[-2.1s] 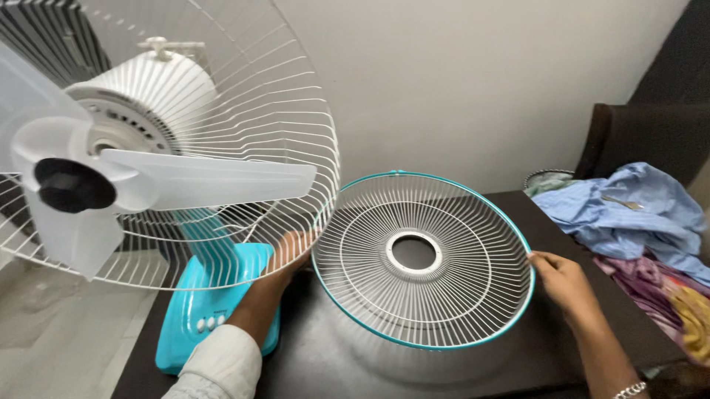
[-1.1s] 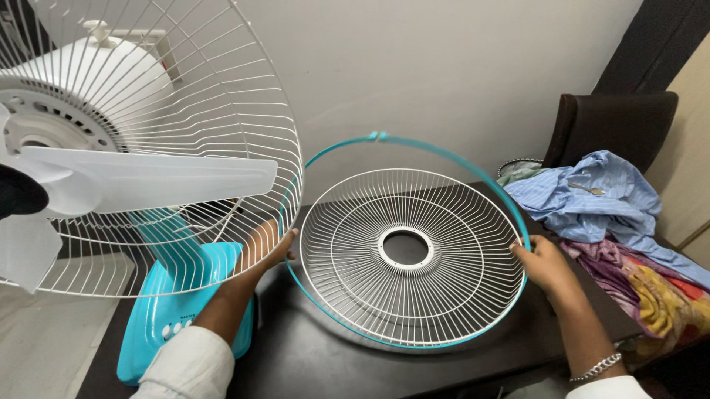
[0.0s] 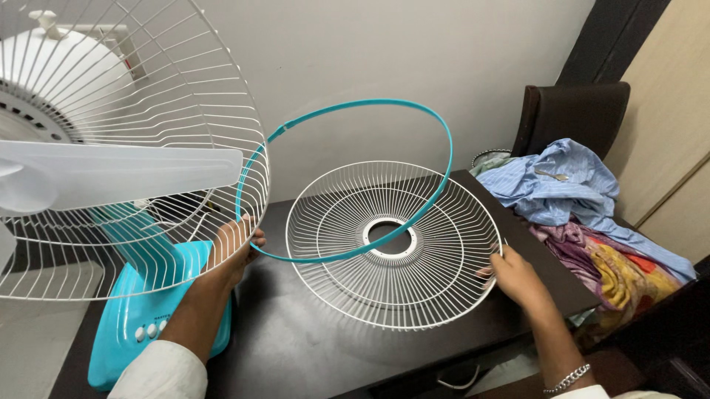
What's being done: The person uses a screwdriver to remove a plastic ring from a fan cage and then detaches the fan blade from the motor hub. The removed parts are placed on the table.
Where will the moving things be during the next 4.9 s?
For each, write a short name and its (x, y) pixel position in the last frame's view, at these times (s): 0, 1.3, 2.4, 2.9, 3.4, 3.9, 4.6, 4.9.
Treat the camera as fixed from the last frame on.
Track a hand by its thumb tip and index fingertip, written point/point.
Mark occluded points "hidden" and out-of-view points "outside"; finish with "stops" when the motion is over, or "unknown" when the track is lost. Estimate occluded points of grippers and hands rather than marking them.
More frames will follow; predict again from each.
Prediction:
teal plastic ring: (344, 181) (409, 194) (458, 245) (428, 231) (415, 286) (366, 240) (375, 249) (382, 243)
white wire front fan grille: (389, 238) (429, 230) stops
yellow screwdriver: hidden (529, 265) (581, 259) (579, 221) (513, 184) (553, 204) (448, 314) (488, 269)
left hand: (247, 217)/(254, 221) (295, 220)/(303, 224) (340, 232)/(344, 237) (323, 239)/(325, 240) (272, 276)/(282, 272) (268, 289)/(267, 276) (346, 326)/(347, 319) (301, 284)/(304, 275)
right hand: (495, 254)/(487, 254) (537, 277)/(544, 266) (597, 236)/(570, 245) (547, 232)/(547, 233) (498, 191)/(495, 198) (529, 211)/(528, 212) (417, 323)/(434, 322) (461, 282)/(471, 277)

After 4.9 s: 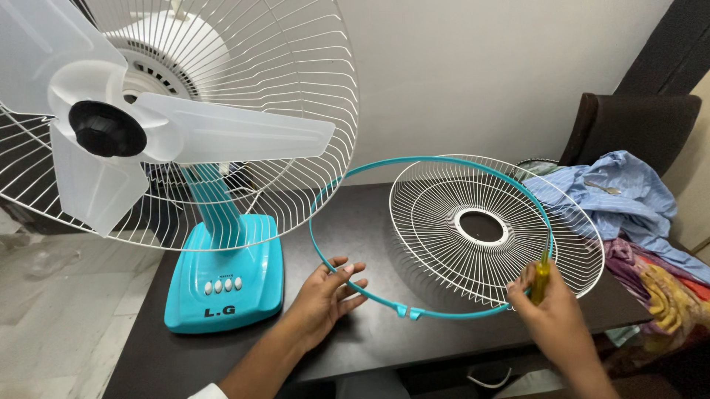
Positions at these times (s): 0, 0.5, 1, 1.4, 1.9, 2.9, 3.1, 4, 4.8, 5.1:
teal plastic ring: (430, 236) (393, 220) (386, 219) (349, 193) (349, 196) (361, 191) (363, 191) (378, 103) (357, 162) (391, 193)
yellow screwdriver: (543, 273) (495, 219) (476, 203) (417, 215) (384, 251) (400, 256) (407, 252) (414, 231) (446, 182) (466, 214)
left hand: (350, 267)/(349, 260) (356, 277)/(315, 237) (389, 298)/(395, 282) (358, 248)/(363, 239) (352, 246)/(356, 238) (364, 246)/(370, 235) (376, 239)/(382, 229) (376, 204)/(382, 193) (394, 214)/(390, 219) (389, 252)/(377, 260)
right hand: (509, 283)/(519, 280) (488, 239)/(493, 235) (468, 225)/(479, 219) (417, 223)/(412, 221) (380, 262)/(378, 244) (395, 261)/(393, 270) (398, 259)/(399, 265) (406, 205)/(400, 215) (422, 179)/(433, 179) (443, 208)/(451, 205)

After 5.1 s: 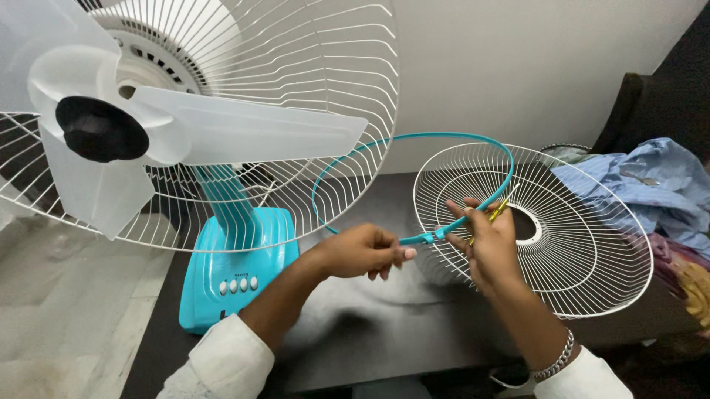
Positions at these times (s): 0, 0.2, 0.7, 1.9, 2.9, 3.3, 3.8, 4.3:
teal plastic ring: (413, 188) (409, 189) (388, 186) (382, 181) (384, 182) (386, 184) (388, 187) (380, 181)
yellow screwdriver: (496, 213) (484, 227) (412, 252) (381, 257) (387, 251) stops
left hand: (411, 253)/(397, 260) (406, 254)/(400, 221) (376, 256)/(377, 239) (343, 251)/(342, 235) (344, 254)/(347, 236) (343, 255)/(347, 240) (343, 253)/(351, 234) (347, 252)/(360, 233)
right hand: (470, 206)/(479, 203) (453, 226)/(465, 218) (414, 257)/(409, 264) (379, 265)/(375, 252) (383, 259)/(389, 254) (392, 251)/(388, 254) (393, 254)/(388, 247) (397, 250)/(390, 247)

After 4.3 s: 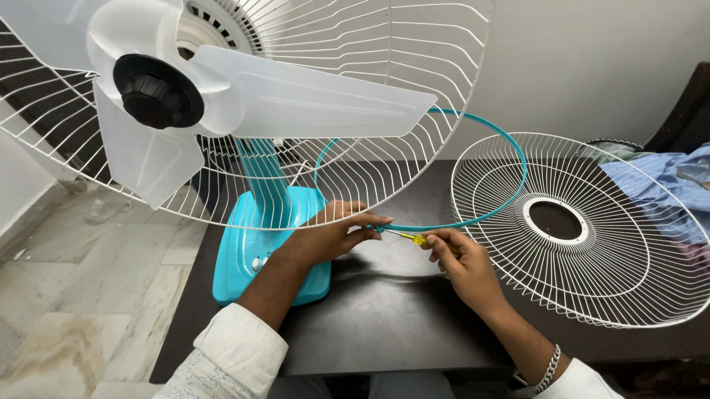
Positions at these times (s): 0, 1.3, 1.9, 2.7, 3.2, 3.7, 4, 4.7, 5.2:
teal plastic ring: (420, 168) (416, 170) (417, 170) (422, 168) (427, 173) (428, 174) (428, 175) (504, 185) (475, 185)
right hand: (432, 242)/(424, 238) (427, 247)/(422, 242) (428, 252)/(421, 240) (425, 249)/(418, 253) (429, 243)/(410, 262) (426, 254)/(420, 248) (426, 250)/(420, 250) (426, 247)/(408, 264) (428, 250)/(410, 261)

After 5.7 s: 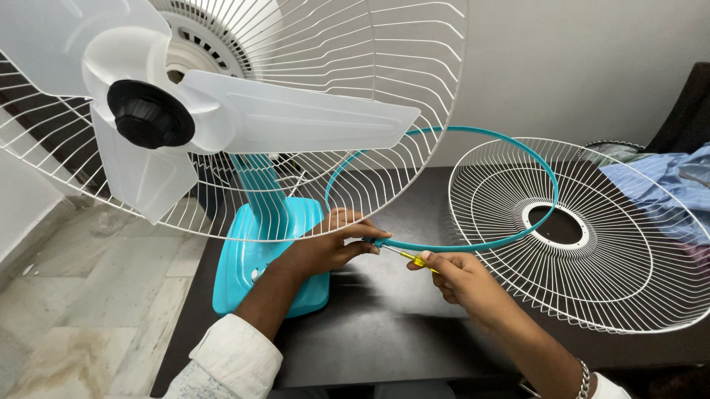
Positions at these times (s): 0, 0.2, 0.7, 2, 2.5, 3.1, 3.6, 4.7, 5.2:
teal plastic ring: (442, 188) (435, 186) (429, 183) (411, 178) stops
right hand: (428, 254)/(412, 272) (424, 258)/(417, 274) (424, 257)/(416, 258) (419, 268)/(416, 248) (432, 262)/(438, 252) (432, 264)/(436, 260) (436, 256)/(441, 259) (431, 263)/(436, 257) (430, 261)/(438, 253)

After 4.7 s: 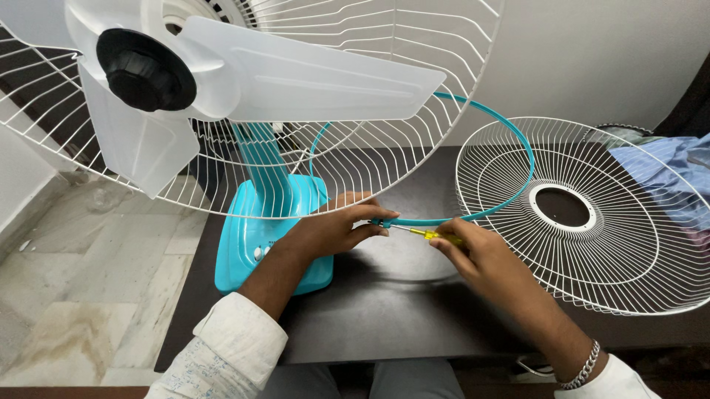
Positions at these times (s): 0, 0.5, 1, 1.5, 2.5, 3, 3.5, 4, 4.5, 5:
right hand: (435, 247)/(440, 241) (434, 245)/(442, 238) (439, 238)/(434, 244) (430, 251)/(433, 235) (441, 234)/(428, 257) (436, 245)/(434, 249) (434, 246)/(432, 242) (430, 243)/(432, 257) (432, 248)/(436, 246) (433, 246)/(433, 235)

